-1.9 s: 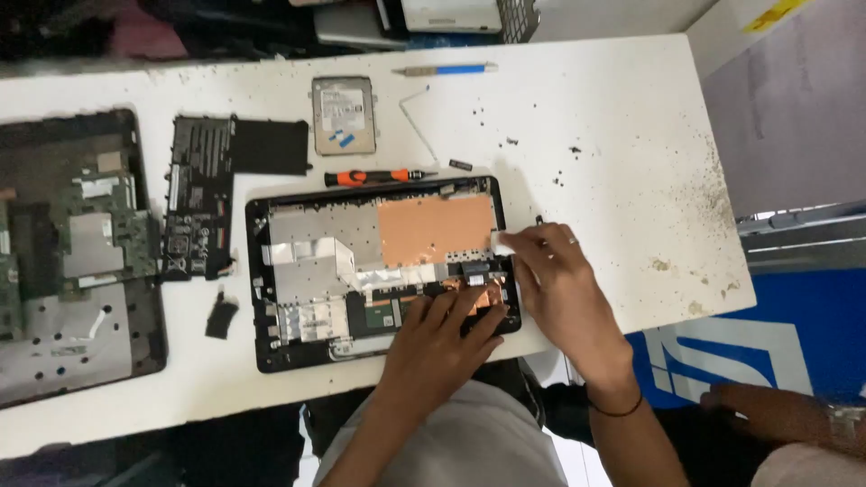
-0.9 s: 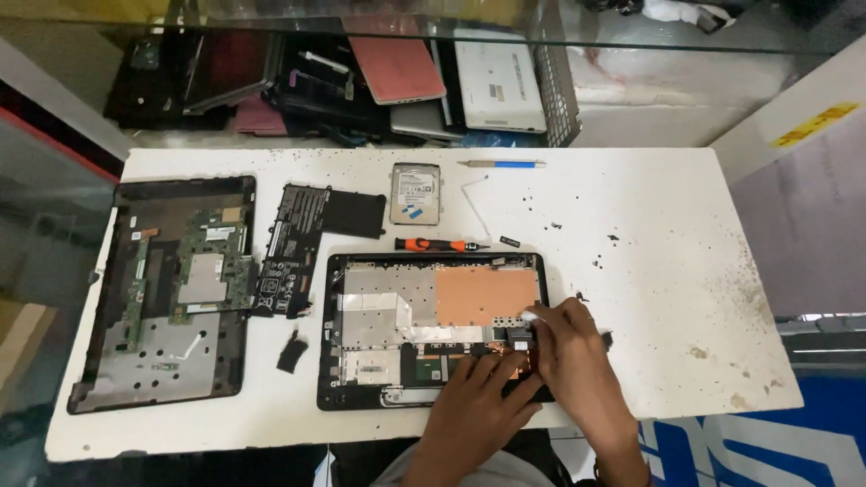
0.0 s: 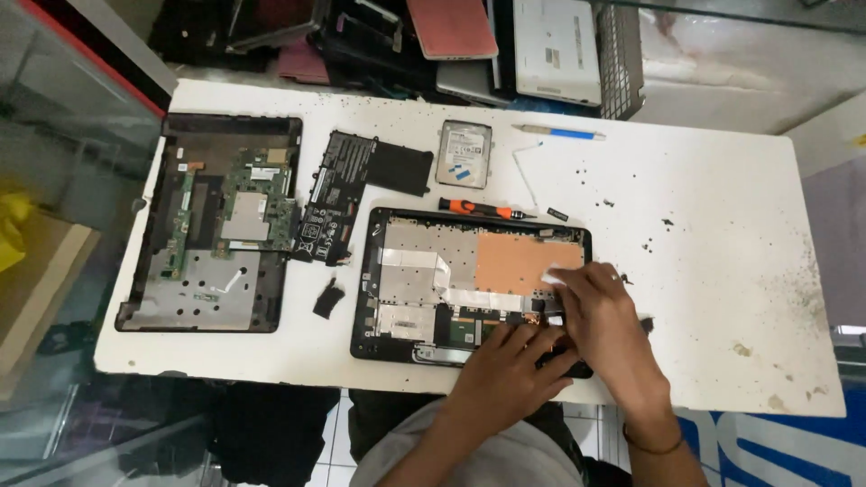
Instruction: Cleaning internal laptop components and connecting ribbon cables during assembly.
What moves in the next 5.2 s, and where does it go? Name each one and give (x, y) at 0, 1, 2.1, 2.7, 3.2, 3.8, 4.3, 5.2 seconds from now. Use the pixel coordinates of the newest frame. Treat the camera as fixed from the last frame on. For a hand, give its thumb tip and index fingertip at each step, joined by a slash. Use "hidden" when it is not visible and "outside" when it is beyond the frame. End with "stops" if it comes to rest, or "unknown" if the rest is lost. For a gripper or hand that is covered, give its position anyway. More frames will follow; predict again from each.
white tissue wad: (552, 277) (467, 250) (393, 241) (421, 265) (459, 310) (390, 322) (385, 324) (397, 327)
left hand: (569, 379)/(573, 347) (369, 326)/(372, 324) (336, 324)/(344, 316) (374, 314)/(370, 314) (355, 327)/(370, 314) (341, 333)/(368, 332) (335, 343)/(355, 331) (330, 345)/(356, 344)
right hand: (563, 289)/(551, 270) (485, 261)/(464, 245) (417, 257)/(396, 248) (444, 267)/(422, 263) (468, 318)/(448, 305) (414, 320)/(399, 322) (409, 323)/(385, 322) (415, 325)/(395, 325)

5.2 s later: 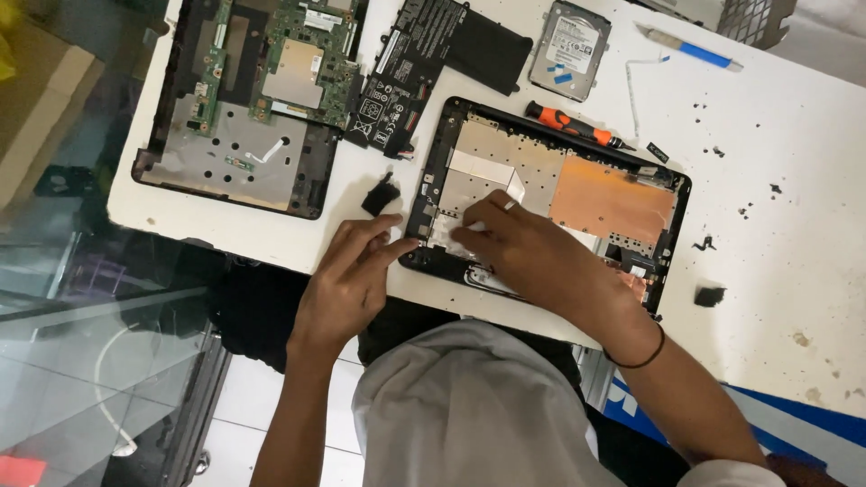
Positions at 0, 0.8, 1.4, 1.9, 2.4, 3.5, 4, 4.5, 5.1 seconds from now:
white tissue wad: (457, 241) (435, 246) (415, 250) (477, 167) (463, 133) (460, 177) (471, 134) (437, 152) (432, 165)
left hand: (385, 245)/(415, 250) (375, 236)/(404, 230) (383, 242)/(410, 234) (456, 211)/(469, 191) (455, 202)/(467, 187) (408, 189)/(427, 177) (424, 196)/(428, 192) (436, 205)/(437, 204) (436, 204)/(439, 202)
right hand: (478, 243)/(456, 238) (412, 273)/(408, 263) (427, 260)/(422, 253) (500, 188)/(485, 171) (495, 174)/(464, 152) (487, 190)/(470, 188) (501, 145)/(484, 137) (449, 155)/(446, 152) (441, 167)/(438, 166)

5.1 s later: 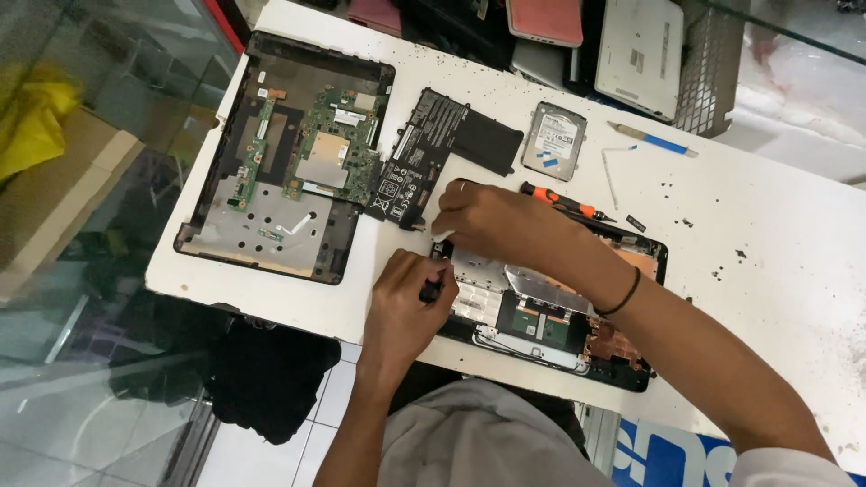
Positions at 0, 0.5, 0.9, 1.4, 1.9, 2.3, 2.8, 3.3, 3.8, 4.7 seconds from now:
white tissue wad: (440, 234) (455, 205) (461, 189) (459, 165) (499, 210) (529, 245) (544, 266) (518, 283) (491, 284) (502, 291)
right hand: (448, 236)/(445, 235) (465, 219)/(455, 210) (466, 199)/(456, 190) (475, 170)/(460, 169) (495, 161)/(480, 161) (548, 264)/(533, 246) (561, 290)/(549, 283) (537, 299)/(522, 289) (504, 300)/(491, 284) (536, 309)/(514, 299)

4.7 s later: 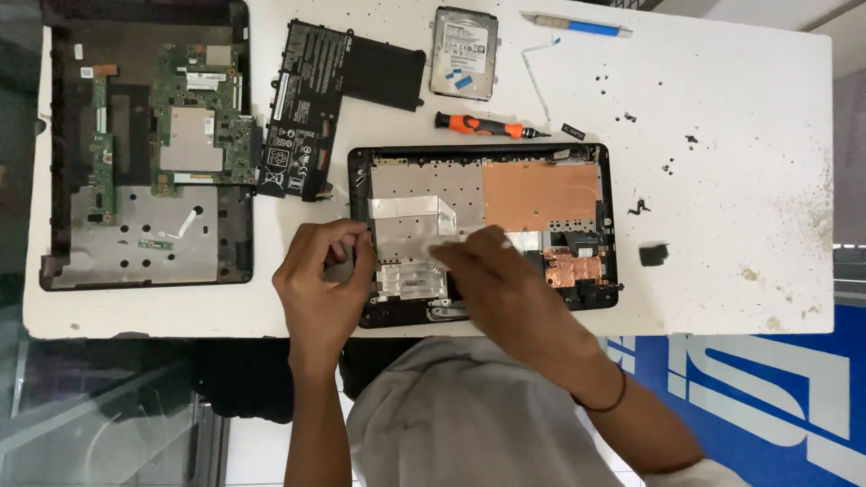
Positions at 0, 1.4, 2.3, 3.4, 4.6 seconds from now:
white tissue wad: (433, 249) (491, 254) (502, 251) (631, 257) (643, 286)
left hand: (359, 235)/(364, 227) (435, 328)/(400, 265) (427, 319)/(395, 263) (488, 322)/(472, 267) (453, 267)/(458, 253)
right hand: (474, 260)/(446, 255) (514, 265)/(488, 255) (545, 277)/(501, 257) (624, 260)/(621, 240) (631, 277)/(632, 266)

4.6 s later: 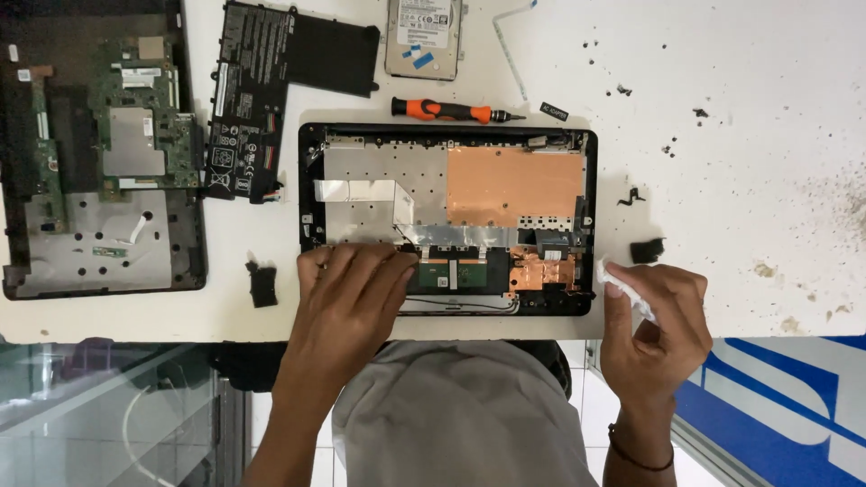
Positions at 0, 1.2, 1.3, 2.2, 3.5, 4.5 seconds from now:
white tissue wad: (622, 289) (585, 268) (591, 278) (642, 311) (548, 288) (397, 369)
left hand: (407, 271)/(412, 257) (438, 297)/(431, 295) (445, 298)/(437, 300) (457, 310)/(448, 310) (423, 309)/(420, 298) (346, 317)/(325, 310)
right hand: (611, 279)/(611, 267) (602, 262)/(578, 261) (607, 272)/(589, 273) (622, 290)/(645, 300) (586, 284)/(543, 268) (403, 371)/(374, 326)

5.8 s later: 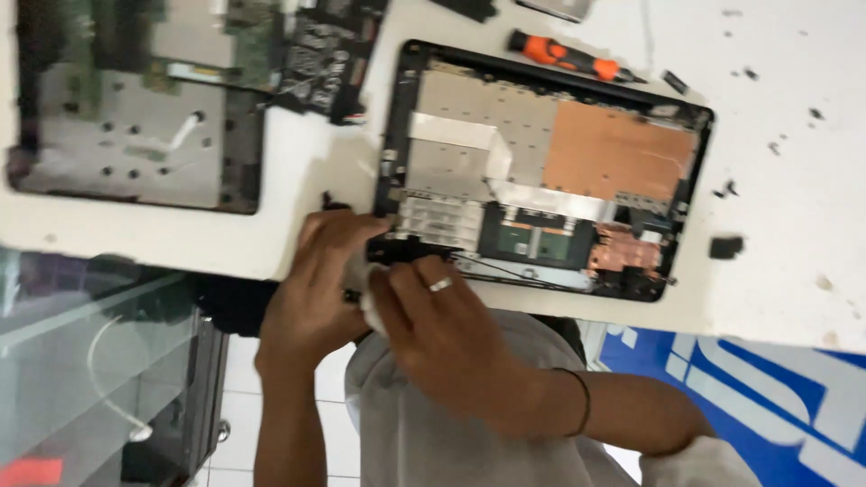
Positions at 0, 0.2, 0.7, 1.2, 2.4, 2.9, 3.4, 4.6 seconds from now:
white tissue wad: (371, 300) (403, 315) (627, 318) (661, 321) (710, 266) (720, 256) (721, 216) (698, 151)
left hand: (371, 273)/(385, 227) (380, 277)/(387, 232) (576, 303)/(579, 285) (597, 299)/(601, 297) (666, 281)/(677, 266) (661, 282)/(671, 271) (663, 237)/(679, 212) (649, 255)/(666, 247)
right hand: (389, 294)/(379, 281) (400, 310)/(401, 292) (614, 304)/(641, 293) (650, 316)/(682, 301) (730, 238)/(703, 236) (723, 239)/(713, 239) (700, 223)/(705, 210) (694, 147)/(697, 141)

